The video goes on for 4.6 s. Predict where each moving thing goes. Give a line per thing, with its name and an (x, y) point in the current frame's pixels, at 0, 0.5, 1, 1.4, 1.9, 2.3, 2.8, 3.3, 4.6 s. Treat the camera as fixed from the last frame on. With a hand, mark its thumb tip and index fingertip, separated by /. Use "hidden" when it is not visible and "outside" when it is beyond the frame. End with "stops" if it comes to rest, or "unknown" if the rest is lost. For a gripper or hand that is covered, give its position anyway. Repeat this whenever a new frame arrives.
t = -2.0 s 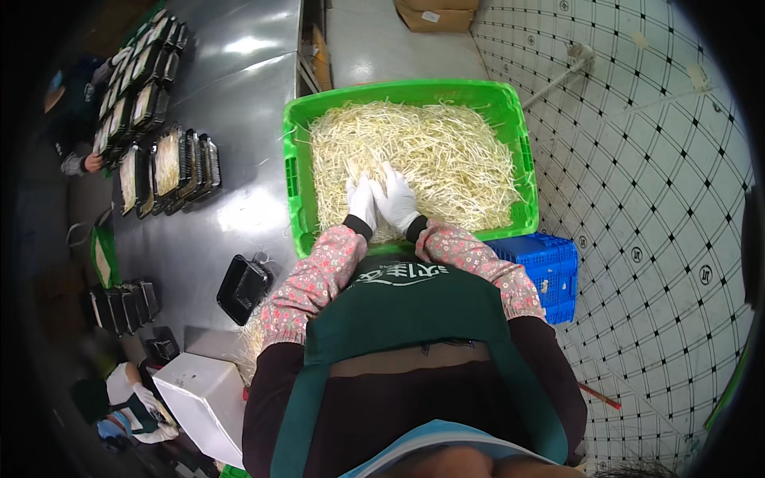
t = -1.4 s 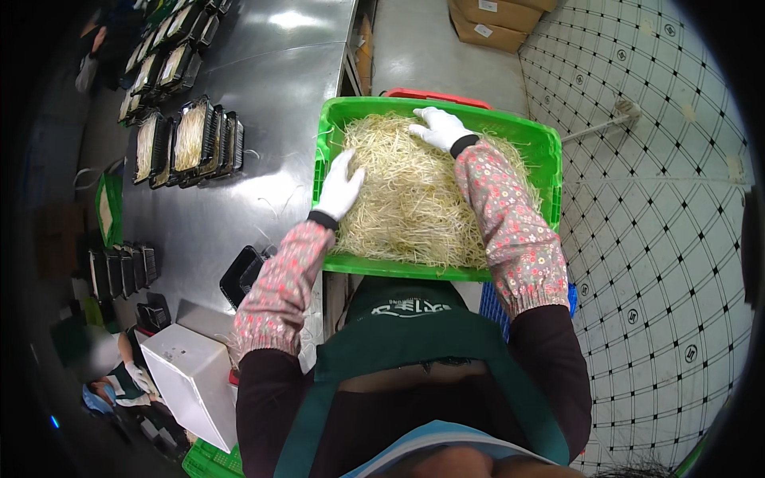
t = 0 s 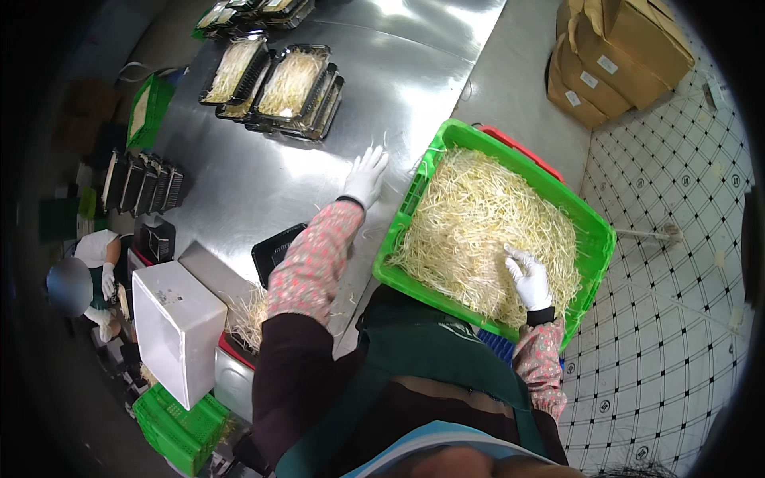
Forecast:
left hand: (380, 174)/(386, 156) (446, 170)/(437, 138) (450, 263)/(456, 213) (442, 265)/(458, 213) (449, 257)/(457, 248) (451, 279)/(480, 246) (483, 229)/(497, 194) (473, 232)/(487, 217) (442, 255)/(447, 239)
right hand: (508, 260)/(509, 248) (520, 227)/(518, 216) (468, 257)/(487, 214) (481, 276)/(489, 236) (552, 247)/(565, 224) (504, 266)/(542, 224) (514, 248)/(536, 211) (574, 245)/(579, 240) (497, 240)/(527, 207)

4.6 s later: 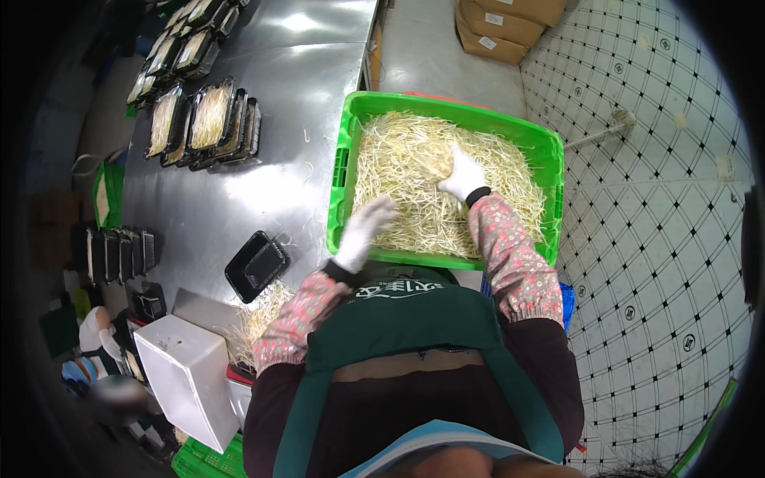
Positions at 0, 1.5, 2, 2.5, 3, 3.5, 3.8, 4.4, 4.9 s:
black plastic tray: (257, 266) (247, 360) (256, 401) (255, 403) (252, 410) stops
bunch of bean sprouts: (435, 159) (244, 371) (246, 397) (253, 405) (251, 409) (253, 417) (249, 408) (252, 417) (253, 406)
left hand: (383, 210)/(387, 197) (245, 371)/(227, 366) (258, 404)/(239, 405) (257, 406)/(241, 403) (257, 412)/(240, 411) (257, 442)/(247, 438) (260, 415)/(246, 415) (262, 427)/(250, 433) (262, 408)/(248, 405)
right hand: (441, 183)/(457, 143) (249, 374)/(230, 373) (268, 403)/(251, 403) (256, 387)/(237, 382) (235, 368)/(233, 358) (243, 395)/(218, 390) (277, 419)/(254, 412) (243, 395)/(209, 398) (240, 386)/(239, 379)

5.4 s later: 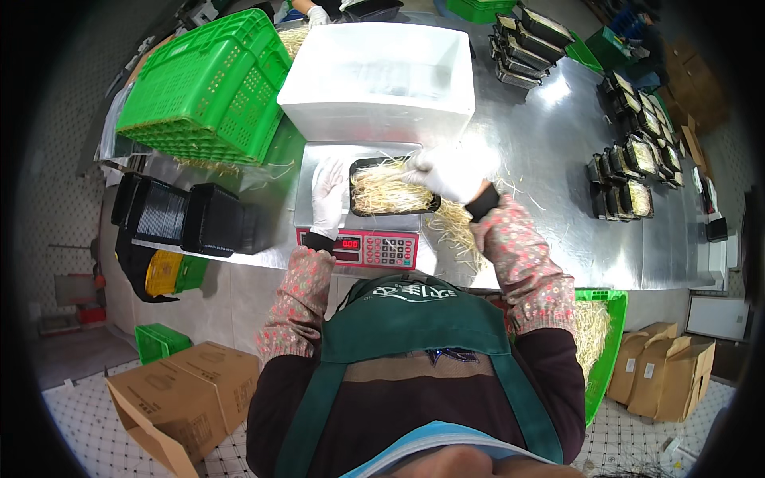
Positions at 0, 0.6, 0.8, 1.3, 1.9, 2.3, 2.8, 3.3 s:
left hand: (345, 184)/(337, 156) (369, 213)/(366, 206) (356, 207)/(355, 200) (342, 183)/(338, 177) (373, 195)/(361, 165) (371, 187)/(369, 160) (384, 183)/(382, 165) (387, 179)/(381, 158)
right hand: (409, 179)/(414, 172) (381, 181)/(380, 173) (391, 168)/(391, 159) (392, 186)/(383, 167) (414, 183)/(407, 159) (405, 174)/(403, 154) (388, 180)/(388, 169) (392, 165)/(394, 162)

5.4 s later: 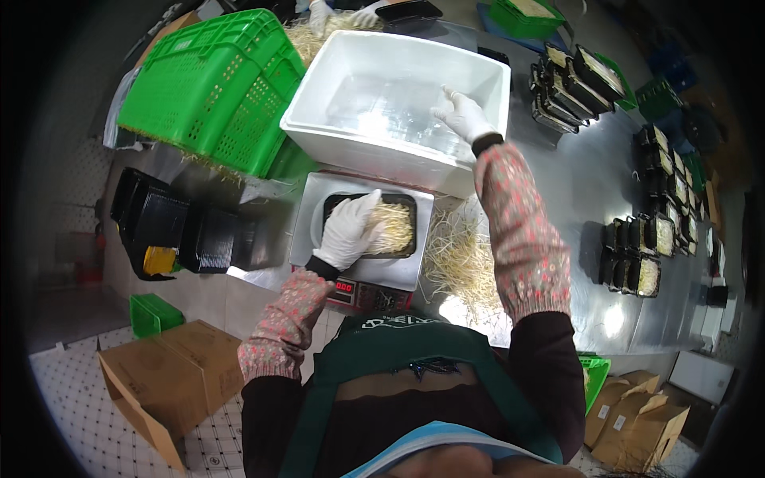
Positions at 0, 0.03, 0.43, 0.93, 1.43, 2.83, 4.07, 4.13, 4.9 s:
black plastic tray: (372, 226) (380, 222) (373, 227) (373, 227) (372, 211) (369, 224) (630, 268) (648, 280) (658, 275)
bunch of bean sprouts: (381, 227) (390, 223) (373, 226) (373, 226) (373, 212) (367, 226) (632, 267) (651, 279) (662, 274)
clear plastic lid: hidden hidden (427, 117) (370, 196) (372, 209) (369, 222) (633, 267) (652, 278) (663, 273)
left hand: (380, 223)/(378, 192) (386, 221)/(383, 189) (283, 212)/(280, 196) (314, 209)/(309, 177) (333, 187)/(332, 181) (312, 226)/(298, 219) (437, 242)/(441, 244) (424, 229)/(428, 227) (479, 295)/(498, 270)
right hand: (439, 116)/(447, 103) (437, 115)/(448, 100) (452, 98)/(448, 87) (412, 205)/(422, 154) (407, 184)/(409, 182) (381, 195)/(391, 167) (624, 295)/(622, 294) (643, 299)/(641, 300) (547, 296)/(548, 292)

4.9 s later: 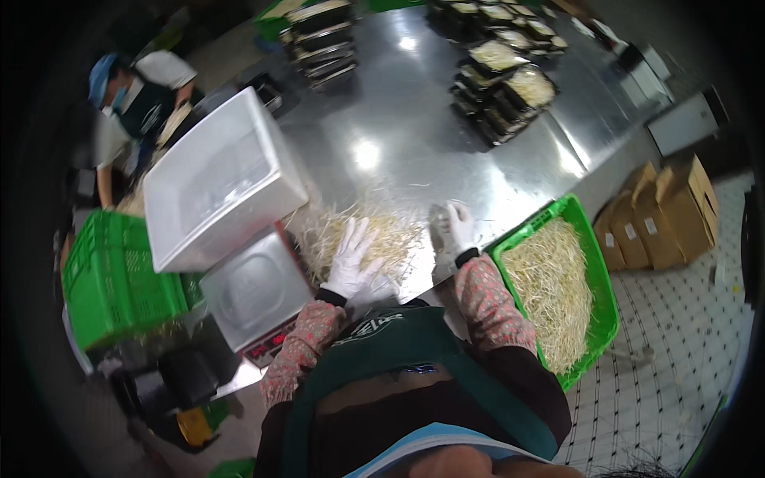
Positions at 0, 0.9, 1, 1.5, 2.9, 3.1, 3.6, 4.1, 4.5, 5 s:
black plastic tray: hidden (162, 376) (151, 357) (426, 191) (484, 223) stops
left hand: (374, 259)/(368, 228) (165, 379)/(171, 385) (160, 363)/(163, 367) (397, 208)/(406, 200) (526, 345)/(501, 332) (528, 347)/(518, 332) (542, 340)/(565, 316) (528, 348)/(557, 341) (580, 333)/(595, 323) (543, 313)/(569, 306)
right hand: (452, 206)/(451, 201) (436, 248)/(455, 231) (435, 247)/(456, 232) (429, 311)/(448, 283) (561, 319)/(570, 316) (555, 319)/(568, 313) (566, 333)/(577, 329) (535, 366)/(563, 342) (583, 347)/(599, 328) (562, 349)/(581, 324)

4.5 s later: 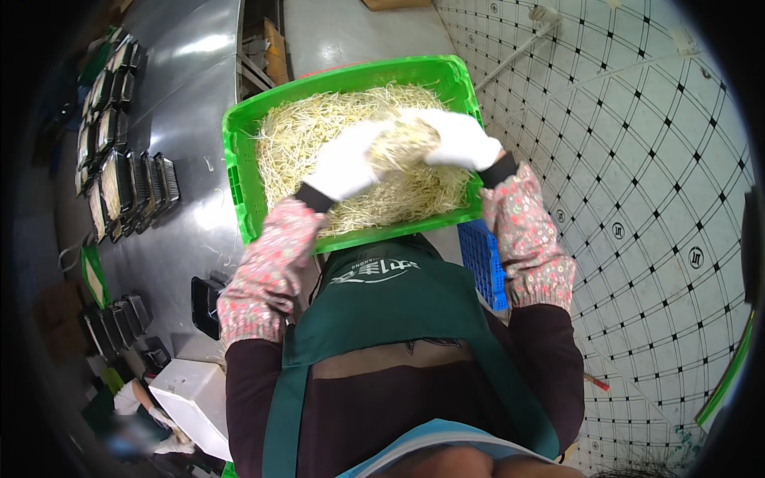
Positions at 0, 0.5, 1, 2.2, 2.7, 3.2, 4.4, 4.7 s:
left hand: (391, 163)/(390, 128) (351, 196)/(354, 157) (390, 214)/(406, 180) (321, 184)/(310, 124) (330, 195)/(319, 156) (299, 178)/(336, 162) (295, 179)/(299, 170) (338, 167)/(336, 156)
right hand: (422, 158)/(408, 116) (424, 173)/(398, 133) (443, 208)/(416, 169) (334, 143)/(339, 100) (374, 167)/(359, 140) (384, 145)/(388, 113) (414, 141)/(416, 120) (356, 158)/(374, 125)

